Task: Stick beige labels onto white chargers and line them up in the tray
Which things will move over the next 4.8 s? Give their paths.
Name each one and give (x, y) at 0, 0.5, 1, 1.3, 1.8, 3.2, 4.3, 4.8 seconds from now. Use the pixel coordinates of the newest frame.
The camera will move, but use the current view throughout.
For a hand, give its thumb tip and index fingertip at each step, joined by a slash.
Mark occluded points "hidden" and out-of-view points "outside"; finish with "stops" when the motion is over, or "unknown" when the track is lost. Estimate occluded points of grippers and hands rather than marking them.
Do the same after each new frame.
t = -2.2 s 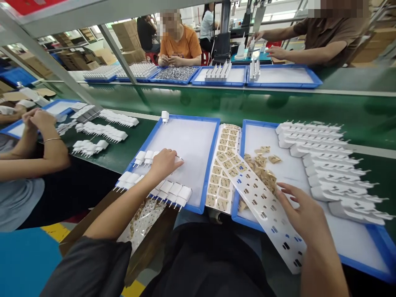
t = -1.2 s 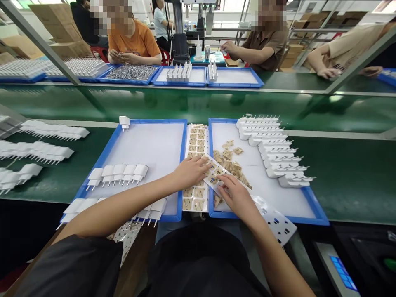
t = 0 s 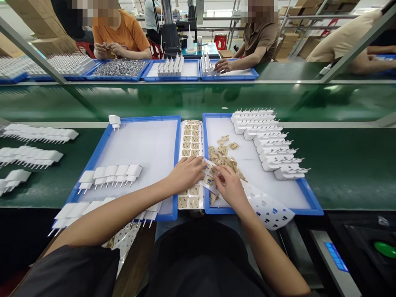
white label backing sheet: (246, 193) (241, 191) (240, 189) (245, 189) (244, 188) (238, 189) stops
white charger: hidden hidden hidden hidden hidden (209, 205) (200, 203) (199, 203)
beige label: hidden hidden hidden hidden (210, 170) (222, 237) (205, 203) (203, 203)
left hand: (204, 174)/(207, 164) (200, 175)/(202, 168) (202, 176)/(203, 169) (203, 176)/(204, 168) (202, 176)/(203, 168) (205, 213)/(201, 193) (203, 210)/(203, 192) (203, 210)/(204, 192)
right hand: (215, 175)/(210, 167) (210, 172)/(204, 165) (210, 169)/(205, 169) (220, 169)/(215, 170) (212, 168)/(210, 170) (228, 227)/(230, 231) (211, 196)/(212, 198) (209, 197)/(210, 199)

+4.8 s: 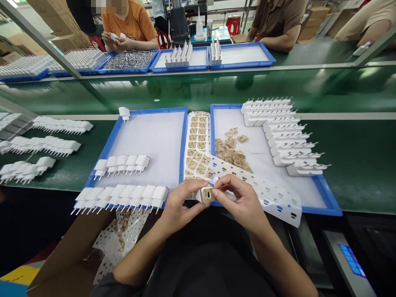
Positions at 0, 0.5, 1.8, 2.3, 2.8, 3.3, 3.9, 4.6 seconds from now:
white label backing sheet: (246, 181) (246, 181) (246, 181) (246, 181) (245, 186) (251, 188) (250, 186) (248, 185)
white charger: (204, 195) (202, 196) (201, 189) (147, 165) stops
beige label: (208, 195) (206, 196) (202, 193) (242, 162) hidden hidden hidden hidden
beige label: hidden hidden hidden hidden hidden hidden (213, 165) (230, 185)
left hand: (208, 201)/(209, 184) (206, 200)/(209, 187) (203, 197)/(200, 184) (163, 164)/(155, 160) (167, 159)/(161, 153) (210, 171)/(213, 163) (209, 171)/(211, 163) (209, 168)/(212, 161)
right hand: (214, 189)/(215, 191) (213, 190)/(212, 190) (208, 199)/(207, 201) (242, 166)/(241, 159) (220, 175)/(216, 170) (219, 173)/(213, 165) (218, 172)/(210, 168) (238, 181)/(235, 182)

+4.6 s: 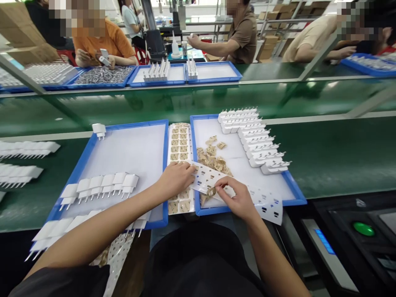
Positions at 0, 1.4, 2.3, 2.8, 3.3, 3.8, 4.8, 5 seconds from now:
white charger: hidden (192, 192) (184, 200) (183, 201) (185, 198) (186, 198) (139, 179) (138, 177)
beige label: (212, 191) (195, 235) (190, 199) (188, 200) (188, 198) (188, 202) (221, 164) hidden
left hand: (192, 176)/(195, 169) (193, 202)/(195, 179) (189, 206)/(192, 188) (187, 206)/(193, 188) (186, 204)/(188, 187) (188, 204)/(190, 196) (146, 177)/(140, 175) (143, 174)/(138, 168)
right hand: (219, 186)/(216, 187) (202, 222)/(202, 225) (198, 191)/(197, 192) (193, 191)/(195, 193) (195, 191)/(193, 185) (192, 193)/(193, 192) (223, 170)/(222, 164) (214, 176)/(211, 171)

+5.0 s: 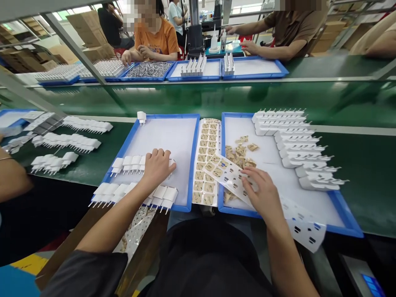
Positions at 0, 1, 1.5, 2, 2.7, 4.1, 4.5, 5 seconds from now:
white label backing sheet: (263, 195) (269, 202) (269, 200) (275, 204) (281, 204) (273, 199) (272, 200) (275, 203)
beige label: hidden hidden (225, 172) (233, 176) (235, 182) (270, 175) (271, 178) (274, 180)
left hand: (173, 162)/(169, 156) (219, 177)/(223, 170) (218, 176)/(226, 172) (219, 178)/(225, 173) (237, 186)/(235, 184) (240, 168)/(233, 167) (240, 166)/(240, 166) (249, 168)/(246, 166)
right hand: (243, 178)/(240, 172) (226, 177)/(222, 171) (225, 178)/(222, 175) (243, 175)/(239, 176) (241, 179)/(239, 180) (280, 177)/(279, 176) (281, 180)/(278, 179) unknown

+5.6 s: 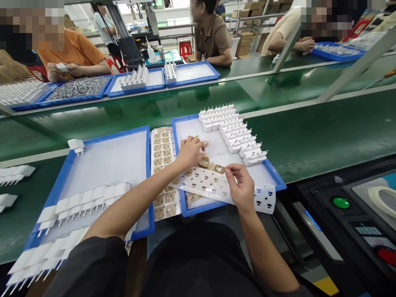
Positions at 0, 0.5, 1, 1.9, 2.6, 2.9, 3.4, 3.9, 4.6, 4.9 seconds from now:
white charger: hidden (232, 141) (191, 182) (162, 203) (161, 202) (161, 203) (162, 201) (163, 199) (158, 197) (131, 186)
beige label: (219, 169) (221, 175) (195, 212) (166, 202) (164, 202) (164, 203) (163, 205) (164, 204) (172, 227) hidden
left hand: (202, 152)/(204, 151) (235, 148)/(238, 143) (183, 179)/(183, 169) (168, 211)/(165, 189) (168, 211)/(165, 190) (169, 210)/(165, 191) (171, 208)/(164, 195) (171, 208)/(166, 195) (160, 205)/(156, 189) (139, 182)/(134, 183)
right hand: (227, 169)/(225, 168) (230, 177)/(228, 176) (208, 198)/(207, 200) (172, 191)/(172, 193) (171, 194)/(171, 194) (168, 195)/(169, 195) (167, 197)/(165, 192) (168, 196)/(166, 194) (175, 208)/(173, 212) (212, 163)/(209, 156)

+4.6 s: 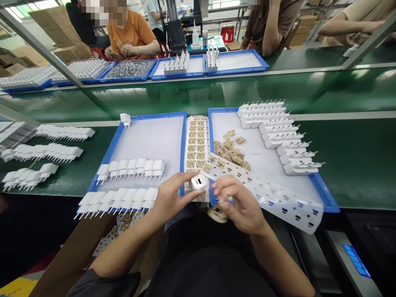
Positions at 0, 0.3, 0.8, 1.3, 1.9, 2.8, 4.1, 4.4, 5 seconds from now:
white charger: (199, 182) (168, 165) stops
white charger: hidden hidden hidden hidden hidden (276, 141) (207, 186) stops
beige label: hidden hidden hidden hidden (214, 176) (216, 208) (215, 190) (213, 187) (211, 187)
left hand: (200, 190)/(198, 175) (176, 164)/(170, 163) (196, 160)/(192, 161) (211, 169)/(209, 169) (210, 161)/(201, 168) (273, 146)/(281, 141) (205, 193)/(213, 175) stops
right hand: (220, 198)/(219, 201) (254, 163)/(251, 155) (218, 175)/(211, 169) (215, 170)/(210, 163) (218, 180)/(216, 182) (218, 205)/(218, 205) (224, 183)/(224, 184) (220, 180)/(220, 181) (216, 180)/(218, 182)

